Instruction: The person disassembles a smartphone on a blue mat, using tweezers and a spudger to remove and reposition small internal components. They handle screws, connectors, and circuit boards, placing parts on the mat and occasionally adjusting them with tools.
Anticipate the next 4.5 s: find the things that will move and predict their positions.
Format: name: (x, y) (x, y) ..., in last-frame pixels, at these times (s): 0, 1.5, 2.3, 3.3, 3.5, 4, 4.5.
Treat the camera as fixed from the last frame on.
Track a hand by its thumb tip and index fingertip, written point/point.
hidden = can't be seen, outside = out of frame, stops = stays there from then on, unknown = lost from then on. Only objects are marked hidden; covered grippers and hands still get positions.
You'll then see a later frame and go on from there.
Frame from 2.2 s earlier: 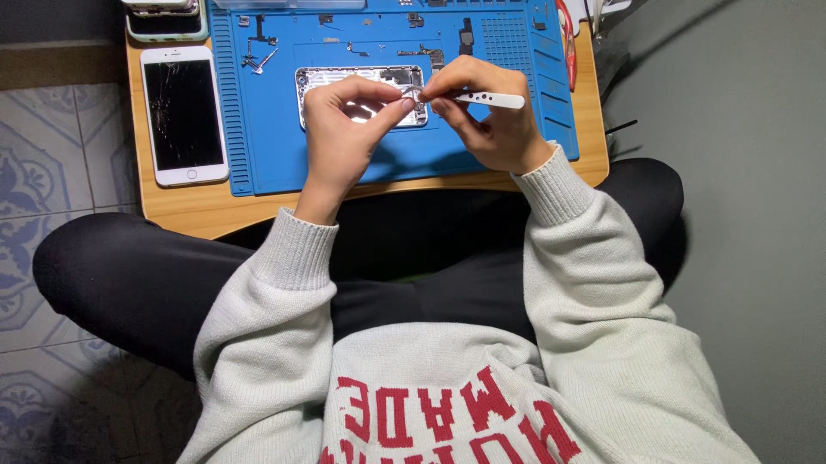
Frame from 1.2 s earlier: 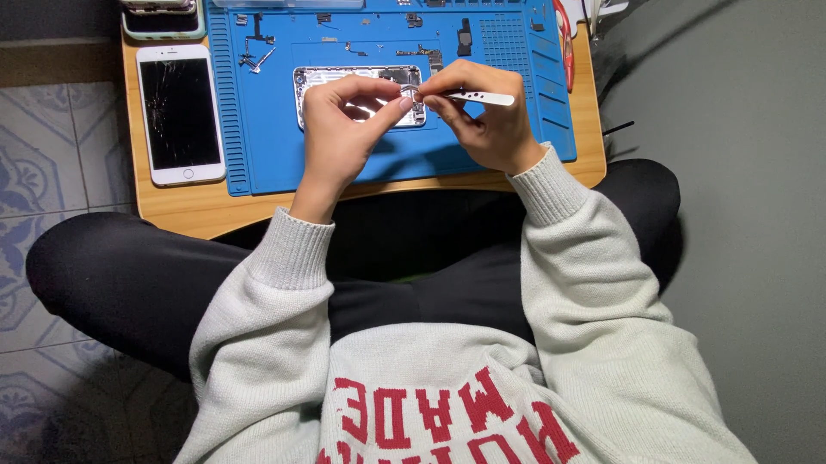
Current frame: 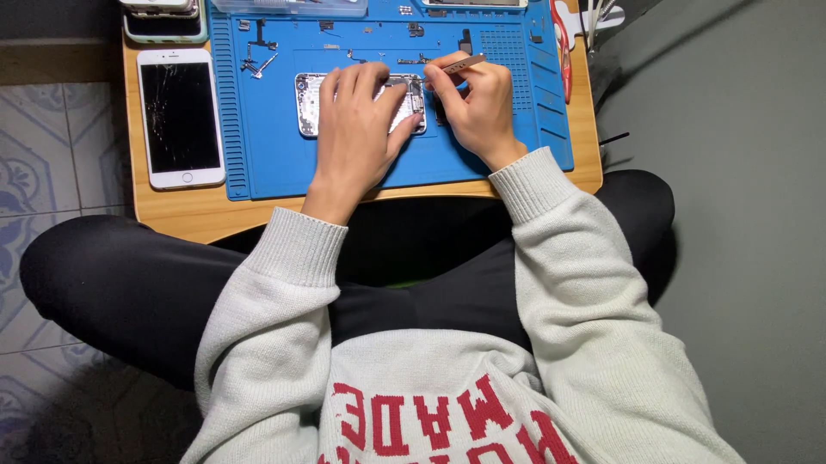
metal tweezers: (454, 67) (456, 69) (502, 49) (522, 48) (522, 47) hidden hidden
right hand: (428, 68)/(426, 67) (429, 70)/(427, 70) (467, 40)/(468, 34) (520, 45)/(522, 30) (519, 44)/(521, 28) (513, 54)/(516, 27) (484, 32)/(482, 18)

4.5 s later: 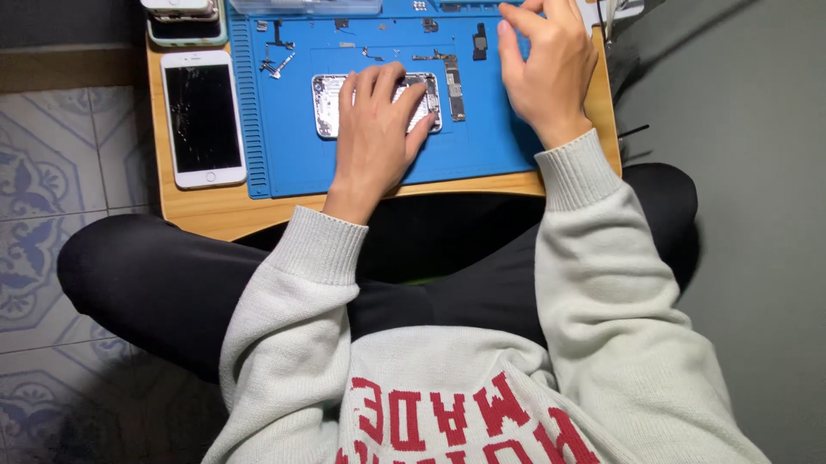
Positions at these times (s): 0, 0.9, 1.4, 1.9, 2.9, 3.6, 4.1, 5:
small blue screwdriver: hidden hidden outside (530, 56) (513, 43) (508, 41) (510, 39) (502, 45)
right hand: (504, 24)/(502, 9) outside outside (531, 57)/(530, 51) (508, 56)/(522, 17) (507, 55)/(519, 7) (506, 58)/(528, 5) (487, 56)/(519, 20)

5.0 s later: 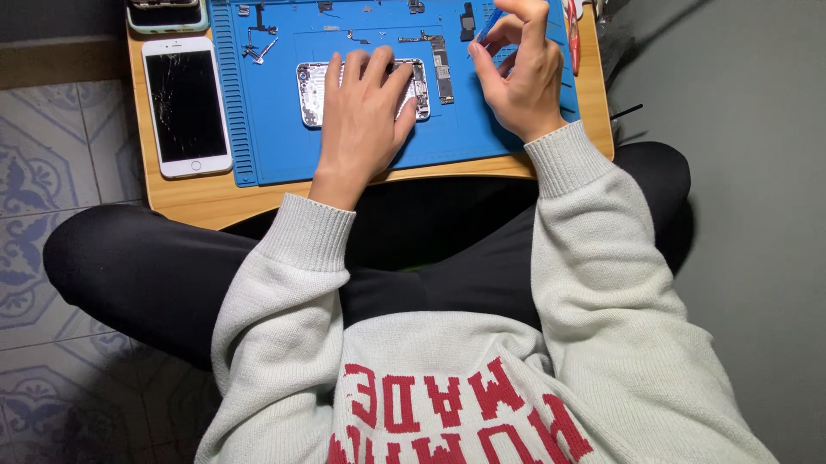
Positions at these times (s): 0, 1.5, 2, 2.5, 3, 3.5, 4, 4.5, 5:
small blue screwdriver: (487, 28) (433, 40) (431, 39) (443, 38) (449, 33) stops
left hand: (411, 98)/(402, 70) (416, 103)/(407, 69) (415, 103)/(406, 70) (411, 92)/(409, 72) (417, 80)/(414, 78) (416, 82)/(412, 80) (418, 77)/(411, 79) (418, 80)/(410, 79) (420, 93)/(412, 71)
right hand: (472, 41)/(502, 1) (423, 60)/(439, 13) (422, 60)/(436, 10) (426, 64)/(459, 4) (427, 65)/(467, 1) (426, 68)/(468, 5) (426, 66)/(469, 5) (427, 67)/(468, 5) (433, 54)/(467, 0)

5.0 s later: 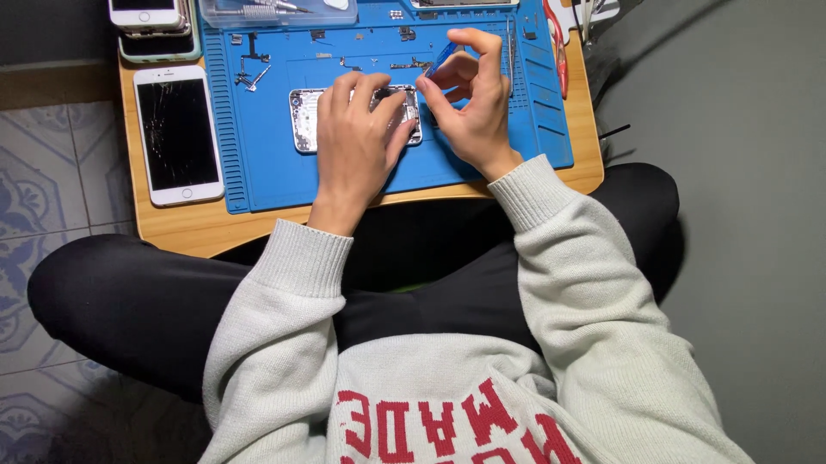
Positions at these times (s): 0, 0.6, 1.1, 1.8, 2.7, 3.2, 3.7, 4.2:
small blue screwdriver: (439, 59) (428, 57) (422, 61) (421, 63) (416, 66) (414, 62) (410, 67) (409, 69)
right hand: (423, 81)/(454, 33) (416, 75)/(439, 34) (413, 79)/(429, 36) (411, 80)/(425, 42) (409, 82)/(420, 46) (406, 68)/(409, 45) (413, 56)/(408, 49) (399, 62)/(404, 54)

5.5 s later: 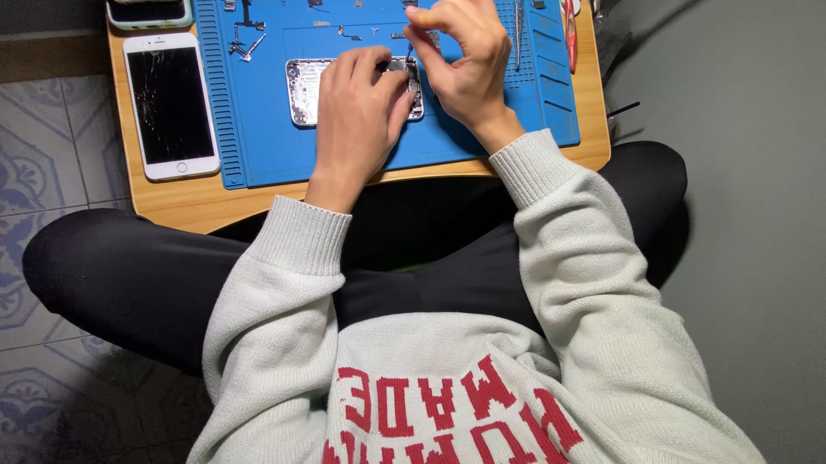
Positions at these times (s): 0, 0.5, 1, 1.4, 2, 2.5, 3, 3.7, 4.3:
small blue screwdriver: (412, 36) (416, 34) (412, 35) (409, 37) (418, 32) (416, 24) (457, 16) (466, 17) (486, 14)
left hand: (411, 91)/(402, 81) (410, 91)/(404, 79) (413, 88)/(404, 75) (411, 91)/(401, 74) (410, 87)/(399, 66) (409, 89)/(400, 63) (408, 88)/(401, 68) (404, 89)/(398, 69) (426, 122)/(405, 95)
right hand: (407, 30)/(409, 24) (410, 33)/(412, 25) (409, 26)/(414, 12) (404, 42)/(400, 15) (405, 35)/(411, 17) (406, 35)/(412, 7) (461, 6)/outside (474, 6)/outside (466, 18)/outside

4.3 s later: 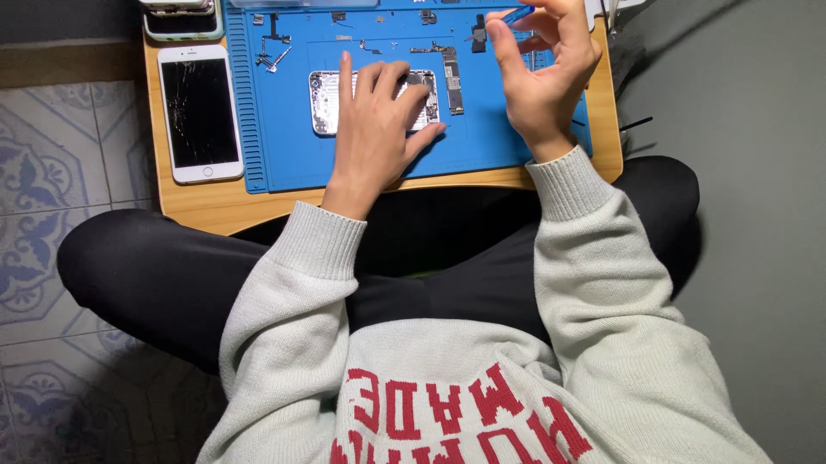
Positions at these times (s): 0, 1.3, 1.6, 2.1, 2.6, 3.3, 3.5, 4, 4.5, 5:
metal tweezers: (533, 58) (533, 58) (533, 58) (534, 49) (535, 43) outside outside outside stops
small blue screwdriver: (508, 19) outside outside outside stops
left hand: (443, 125)/(423, 98) (430, 131)/(415, 100) (428, 134)/(413, 95) (439, 129)/(422, 102) (440, 127)/(421, 113) (441, 123)/(413, 79) stops
right hand: (488, 23)/outside outside outside outside (532, 37)/(555, 52) outside outside outside stops

